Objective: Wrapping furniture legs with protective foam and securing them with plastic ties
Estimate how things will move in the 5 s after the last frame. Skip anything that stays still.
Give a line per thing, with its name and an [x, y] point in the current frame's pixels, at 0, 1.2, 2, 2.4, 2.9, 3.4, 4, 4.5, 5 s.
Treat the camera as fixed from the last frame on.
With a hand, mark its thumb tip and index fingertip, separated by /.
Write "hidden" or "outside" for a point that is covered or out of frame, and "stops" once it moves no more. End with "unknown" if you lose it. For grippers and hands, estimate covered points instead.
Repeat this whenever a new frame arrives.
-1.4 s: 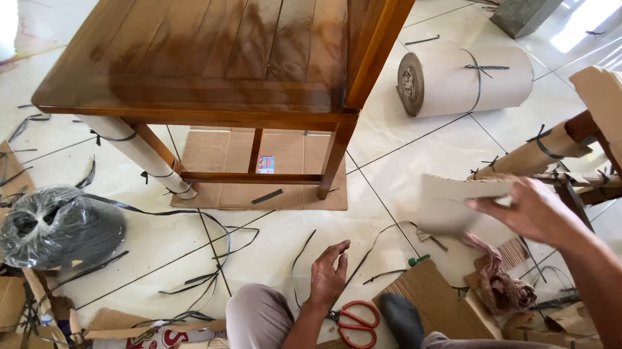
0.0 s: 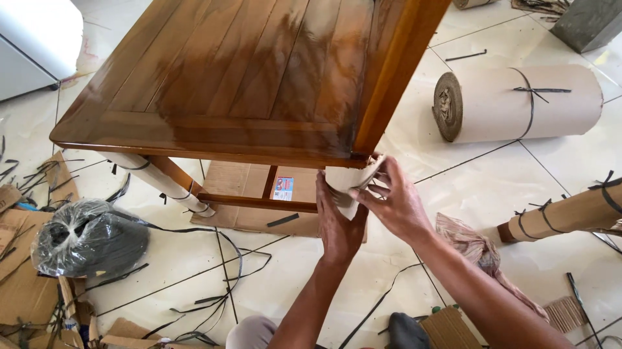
black plastic tie strip: [367, 316] [367, 316] [337, 309] [357, 290] [376, 280] [375, 274] [367, 270] stops
left hand: [368, 199]/[320, 172] [363, 189]/[353, 178] [372, 194]/[357, 188] [364, 196]/[353, 184] [370, 196]/[358, 183] [358, 203]/[346, 191] [355, 201]/[340, 182] [346, 202]/[330, 175] [344, 200]/[326, 165]
right hand: [351, 198]/[371, 157] [361, 221]/[371, 215] [344, 281]/[347, 279] [372, 213]/[370, 209] [380, 170]/[382, 164] [332, 183]/[359, 147] [333, 176]/[357, 151] [331, 180]/[353, 153] [330, 179]/[347, 161]

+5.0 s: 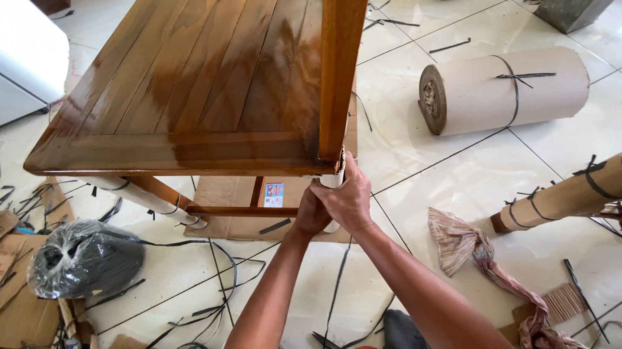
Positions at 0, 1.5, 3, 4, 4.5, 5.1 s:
beige corrugated wrapping sheet: [331, 181] [329, 199] [334, 184] [329, 191] stops
black plastic tie strip: [340, 271] [343, 267] [356, 276] [340, 298] [329, 211] [320, 201]
left hand: [329, 200]/[309, 166] [315, 175]/[316, 176] [328, 206]/[335, 218] [340, 215]/[346, 224] [342, 220]/[342, 225] [350, 219]/[347, 219]
right hand: [310, 181]/[326, 162] [312, 182]/[328, 161] [335, 194]/[347, 160] [343, 228]/[342, 223] [352, 236]/[349, 237] [333, 205]/[333, 199]

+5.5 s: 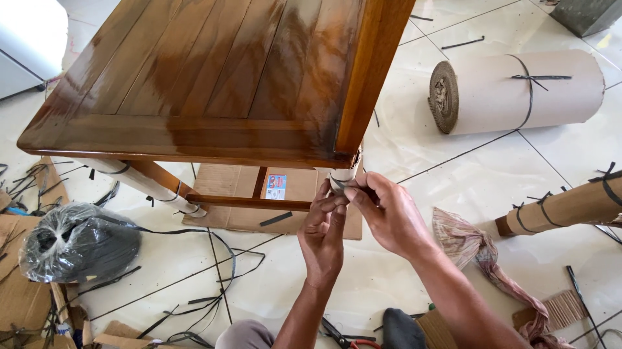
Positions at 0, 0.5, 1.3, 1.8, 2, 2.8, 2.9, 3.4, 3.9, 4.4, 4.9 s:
beige corrugated wrapping sheet: [342, 180] [342, 180] [348, 184] [340, 194] [340, 195] [337, 189] [337, 189] [339, 185] [342, 192] stops
black plastic tie strip: [342, 189] [355, 201] [352, 210] [342, 220] [340, 215] [331, 192] [331, 193] [332, 188] [339, 213] [348, 217] [339, 214]
left hand: [342, 205]/[350, 201] [345, 199]/[343, 195] [335, 193]/[354, 192] [330, 193]/[340, 197] [332, 186]/[332, 204] [327, 192]/[337, 209] [326, 192]/[334, 210] [342, 190]/[348, 200] [329, 191]/[334, 203] [335, 194]/[340, 202] [330, 196]/[347, 190]
right hand: [350, 195]/[349, 196] [371, 220]/[372, 227] [395, 219]/[397, 232] [374, 227]/[370, 228] [356, 198]/[361, 171] [335, 198]/[354, 156] [334, 202]/[354, 149] [338, 200]/[350, 153] [362, 206]/[355, 186] [380, 206]/[365, 202] [341, 246]/[354, 260]

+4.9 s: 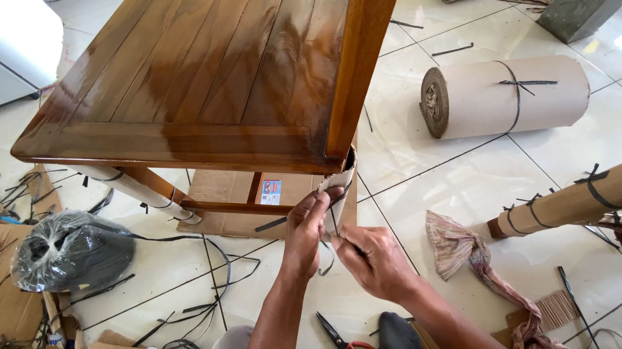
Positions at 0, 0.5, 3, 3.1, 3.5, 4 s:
black plastic tie strip: [332, 215] [326, 214] [324, 249] [329, 251] [321, 245] [348, 282]
left hand: [324, 198]/[340, 192] [355, 199]/[314, 189] [316, 190]/[316, 183] [317, 190]/[317, 183] [318, 190]/[319, 184] [315, 197]/[317, 191]

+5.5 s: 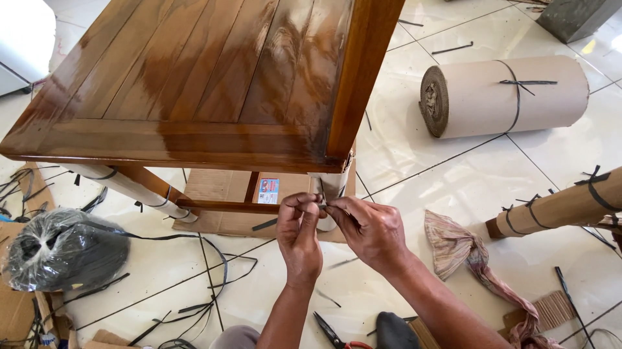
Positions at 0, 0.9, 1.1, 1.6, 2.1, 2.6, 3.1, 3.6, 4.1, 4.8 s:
black plastic tie strip: [323, 202] [329, 197] [327, 199] [337, 195] [334, 195] [325, 198] [330, 198] [332, 189] [321, 187] [327, 191]
left hand: [312, 202]/[315, 196] [330, 204]/[346, 195] [326, 206]/[329, 213] [302, 173]/[307, 170] [308, 177]/[309, 169] [317, 213]/[322, 215] [319, 199]/[328, 188] [324, 193]/[325, 192] [321, 192]/[323, 191] [319, 197]/[322, 192]
right hand: [332, 206]/[329, 208] [336, 211]/[332, 216] [339, 214]/[337, 217] [357, 206]/[347, 203] [352, 215]/[335, 204] [341, 207]/[327, 195] [336, 197]/[326, 195] [334, 193]/[340, 192] [336, 196]/[329, 193] [334, 201]/[326, 197]

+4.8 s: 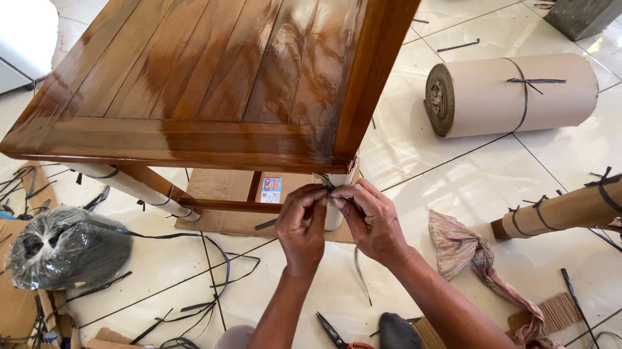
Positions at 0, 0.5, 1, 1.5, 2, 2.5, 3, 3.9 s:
black plastic tie strip: [329, 190] [330, 192] [338, 209] [334, 213] [325, 219] [318, 235] [338, 241] [329, 282]
red-handled scissors: [342, 342] [342, 342] [342, 342] [342, 342] [342, 342] [344, 342] [357, 346] [385, 281]
left hand: [322, 196]/[325, 191] [319, 189]/[322, 191] [318, 182]/[316, 182] [326, 209]/[328, 204] [318, 239]/[322, 237] [314, 253]/[319, 246] [323, 227]/[334, 216] [317, 217]/[318, 216]
right hand: [337, 200]/[329, 196] [338, 204]/[334, 202] [348, 228]/[346, 228] [347, 245]/[340, 232] [345, 313]/[343, 299] outside/[350, 331] outside/[344, 344] [355, 265]/[345, 244]

